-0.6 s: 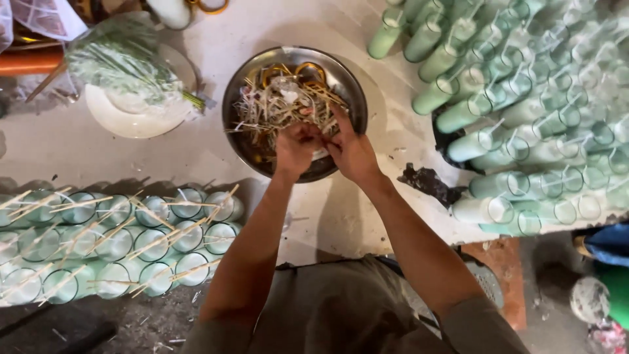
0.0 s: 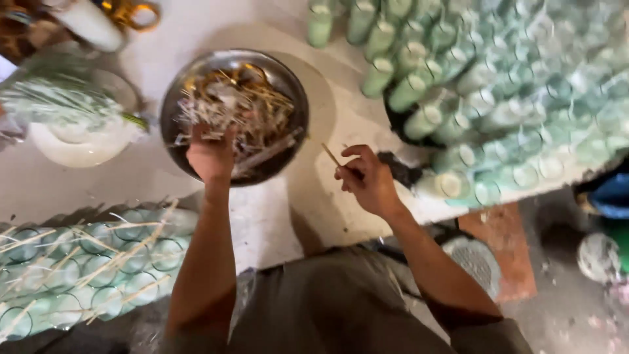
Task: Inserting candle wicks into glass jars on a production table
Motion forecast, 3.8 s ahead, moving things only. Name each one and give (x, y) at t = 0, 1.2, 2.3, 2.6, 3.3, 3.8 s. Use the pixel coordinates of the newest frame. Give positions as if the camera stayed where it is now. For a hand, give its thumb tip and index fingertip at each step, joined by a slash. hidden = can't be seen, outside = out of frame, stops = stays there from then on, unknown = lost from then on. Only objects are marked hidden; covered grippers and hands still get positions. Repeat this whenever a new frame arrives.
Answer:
thin wooden stick: (332, 156) (502, 176) (460, 170) (461, 171) (464, 173) (440, 187)
left hand: (230, 136)/(213, 134) (468, 177)/(477, 168) (452, 169)/(453, 166) (453, 170)/(452, 166) (453, 172)/(452, 168) (407, 183)/(399, 180)
right hand: (341, 172)/(343, 157) (515, 192)/(512, 185) (465, 183)/(460, 175) (467, 174)/(466, 165) (476, 177)/(476, 173) (440, 213)/(440, 213)

